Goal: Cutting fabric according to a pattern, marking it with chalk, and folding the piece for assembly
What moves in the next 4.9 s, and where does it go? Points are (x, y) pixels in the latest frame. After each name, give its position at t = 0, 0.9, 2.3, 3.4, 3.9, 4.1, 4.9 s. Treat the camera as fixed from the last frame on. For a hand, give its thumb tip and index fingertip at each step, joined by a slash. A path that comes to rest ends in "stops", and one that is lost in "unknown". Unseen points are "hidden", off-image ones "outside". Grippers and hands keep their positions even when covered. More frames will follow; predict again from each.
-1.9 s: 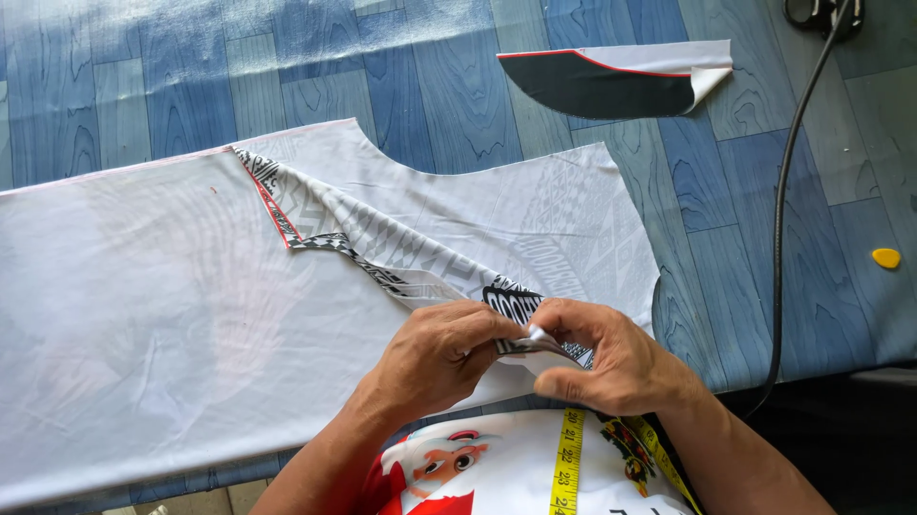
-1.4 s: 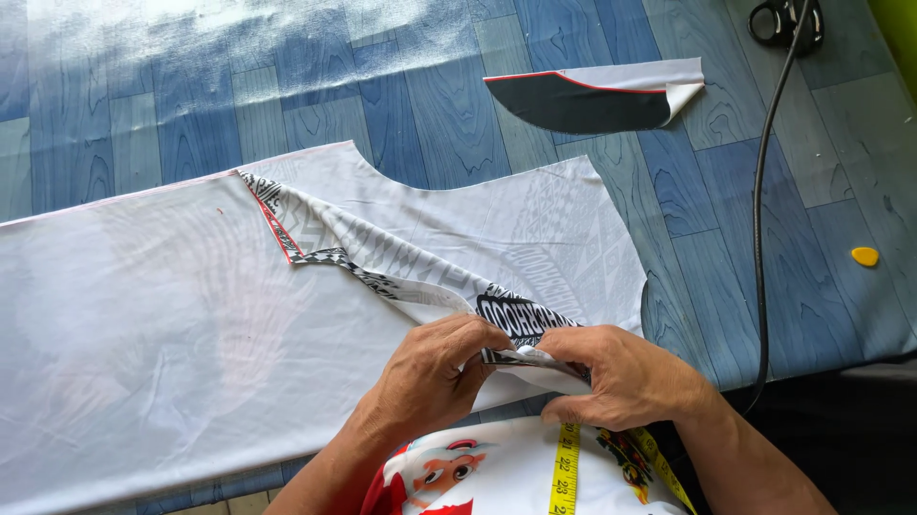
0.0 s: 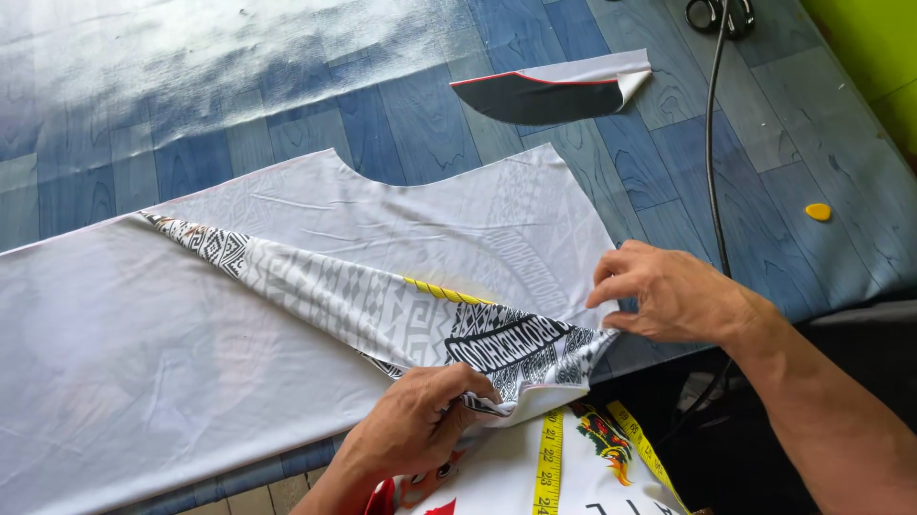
white printed shirt fabric panel: (294, 322) (294, 319) (272, 288) (444, 250) (421, 256) (437, 258) (443, 239)
left hand: (464, 406)/(489, 399) (481, 394)/(512, 379) (465, 262)/(468, 257) (556, 128)/(557, 124) (532, 125)/(531, 120) (537, 147)/(538, 145) (535, 155)/(542, 134)
right hand: (604, 327)/(593, 313) (620, 282)/(615, 290) (592, 331)/(521, 312) (597, 324)/(592, 301) (608, 314)/(601, 314) (616, 313)/(612, 320) (605, 316)/(604, 325)

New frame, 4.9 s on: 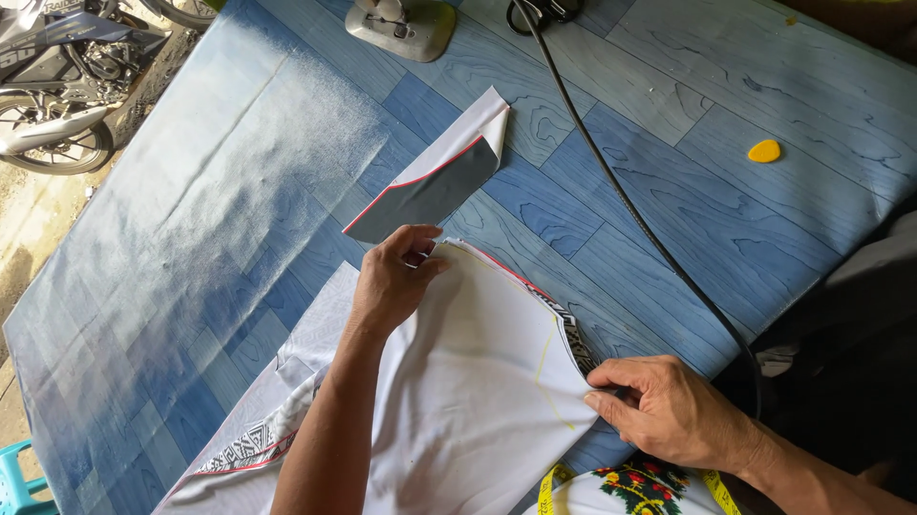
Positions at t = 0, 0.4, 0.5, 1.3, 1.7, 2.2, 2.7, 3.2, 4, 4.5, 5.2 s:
white printed shirt fabric panel: (394, 415) (395, 418) (394, 418) (383, 418) (385, 416) (383, 420) (387, 417) (391, 417) (394, 411) (407, 413) (369, 415)
left hand: (444, 263)/(442, 237) (440, 262)/(440, 262) (443, 261)/(442, 259) (453, 261)/(450, 260) (449, 254)/(452, 251) (447, 247)/(454, 236) (449, 249)/(461, 245) (460, 244)/(457, 245) (465, 245)/(456, 246) (448, 241)/(460, 220) (529, 348)/(522, 301)
right hand: (589, 397)/(594, 407) (587, 398)/(590, 402) (587, 398)/(589, 401) (588, 399)/(588, 399) (591, 401)/(594, 405) (595, 417)/(590, 387) (606, 396)/(602, 386) (605, 392)/(604, 397) (608, 392)/(601, 397) (608, 387)/(601, 380) (555, 432)/(543, 394)

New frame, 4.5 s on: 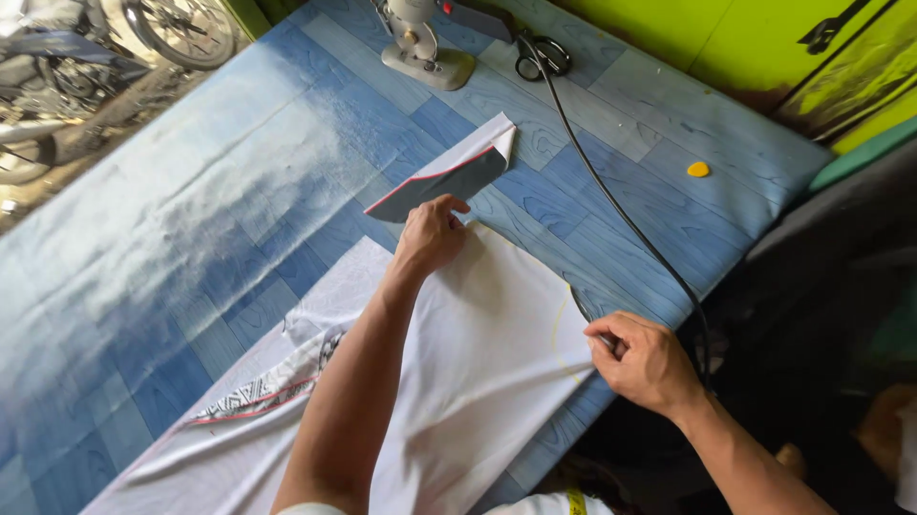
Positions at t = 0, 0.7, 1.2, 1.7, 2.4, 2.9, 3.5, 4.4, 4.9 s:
white printed shirt fabric panel: (394, 401) (360, 397) stops
black tailor's scissors: (537, 51) (537, 51) (537, 51) (535, 50) (532, 49) (625, 103) outside (674, 502) outside
left hand: (457, 227)/(468, 212) (530, 308)/(524, 270) (533, 311)/(527, 268) (528, 309)/(532, 270) (540, 320)/(540, 272) (537, 319)/(538, 272) (535, 373)/(542, 305) (540, 386)/(543, 308) (543, 388)/(545, 308)
right hand: (594, 342)/(588, 336) (559, 364)/(551, 327) (582, 455)/(575, 406) (557, 459)/(549, 381) (557, 60)/(555, 51) (615, 104)/(629, 108) outside outside outside

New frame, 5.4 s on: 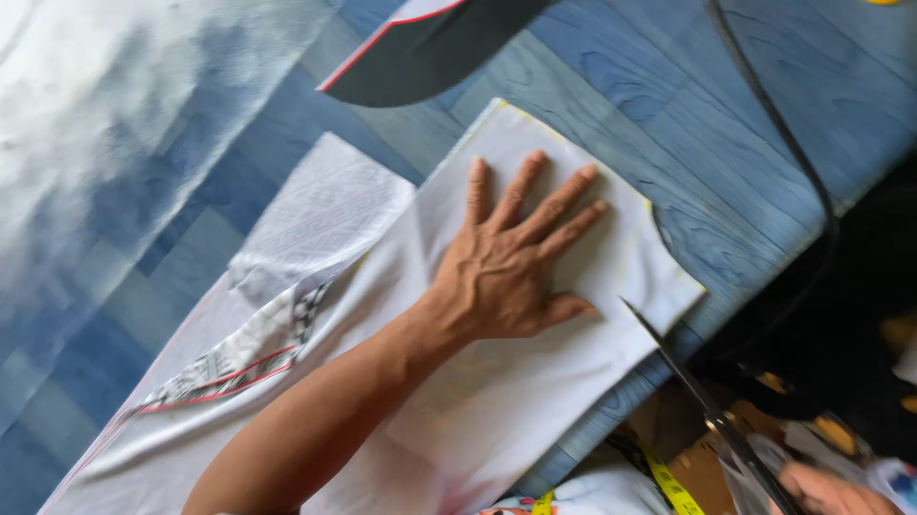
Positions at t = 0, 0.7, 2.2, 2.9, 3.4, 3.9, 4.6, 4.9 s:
white printed shirt fabric panel: (358, 315) (358, 315) (380, 323) (392, 323) (400, 327) (400, 327) (393, 335) (394, 335)
black tailor's scissors: (708, 439) (699, 440) (651, 408) (669, 406) (680, 399) (674, 395) (659, 388) (660, 388)
left hand: (593, 316)/(602, 205) (590, 320)/(601, 205) (593, 310)/(590, 192) (587, 316)/(579, 195) (590, 317)/(581, 196) (589, 318)/(574, 196) (586, 312)/(553, 203) (587, 307)/(546, 217)

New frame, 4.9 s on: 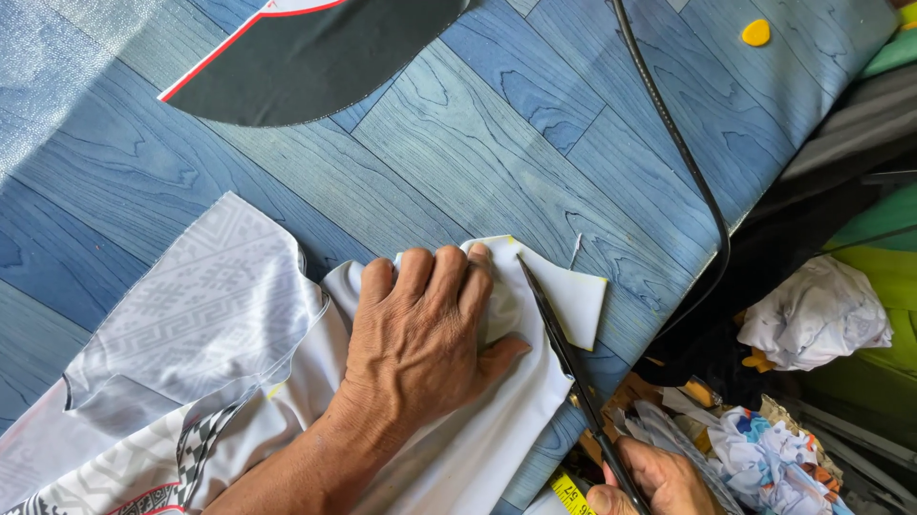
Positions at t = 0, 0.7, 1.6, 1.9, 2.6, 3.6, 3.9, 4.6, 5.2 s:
white printed shirt fabric panel: (301, 393) (304, 393) (304, 395) (304, 390) (303, 393) (266, 409) outside stops
black tailor's scissors: (583, 398) (576, 384) (568, 374) (566, 370) (568, 362) (618, 326) (757, 61) outside outside
small white fabric scrap: hidden (572, 295) (572, 295) (572, 295) (572, 295) (572, 295) (572, 295) (572, 295) (659, 280)
left hand: (522, 344)/(474, 251) (520, 343)/(472, 265) (516, 346)/(471, 285) (516, 345)/(469, 296) (520, 347)/(468, 296) (517, 340)/(481, 238) (516, 333)/(505, 229) (489, 286)/(484, 215) (459, 270)/(469, 219)
right hand: (586, 488)/(616, 490) (582, 476)/(604, 476) (571, 459)/(603, 466) (563, 452)/(601, 462) (570, 443)/(594, 460) (641, 414)/(640, 417) (733, 149)/(761, 175) outside (688, 279)/(686, 265)

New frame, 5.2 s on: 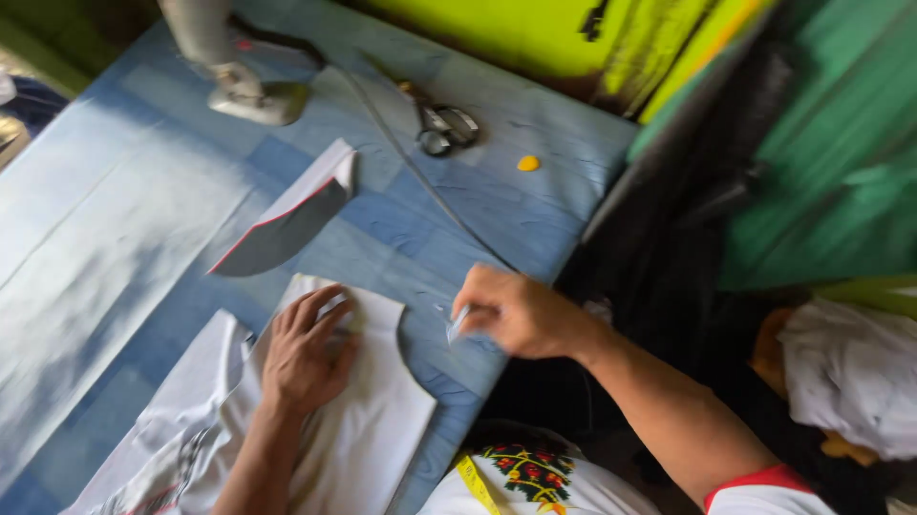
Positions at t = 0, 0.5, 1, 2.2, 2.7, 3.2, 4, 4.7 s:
dark curved collar piece with red trim and white back: (291, 217) (291, 217) (291, 217) (365, 249) (345, 247) (358, 237) (329, 243) (330, 230)
yellow tailor's chalk: (527, 163) (527, 163) (527, 163) hidden hidden (485, 191) (370, 203) (370, 198)
left hand: (355, 340)/(353, 306) (363, 336)/(361, 302) (379, 338)/(374, 302) (355, 222)/(357, 212) (311, 258)/(298, 237) (356, 266)/(359, 248) (340, 243)/(345, 221) (312, 228)/(314, 210)
right hand: (465, 318)/(470, 310) (617, 286)/(619, 265) (673, 284)/(666, 290) unknown

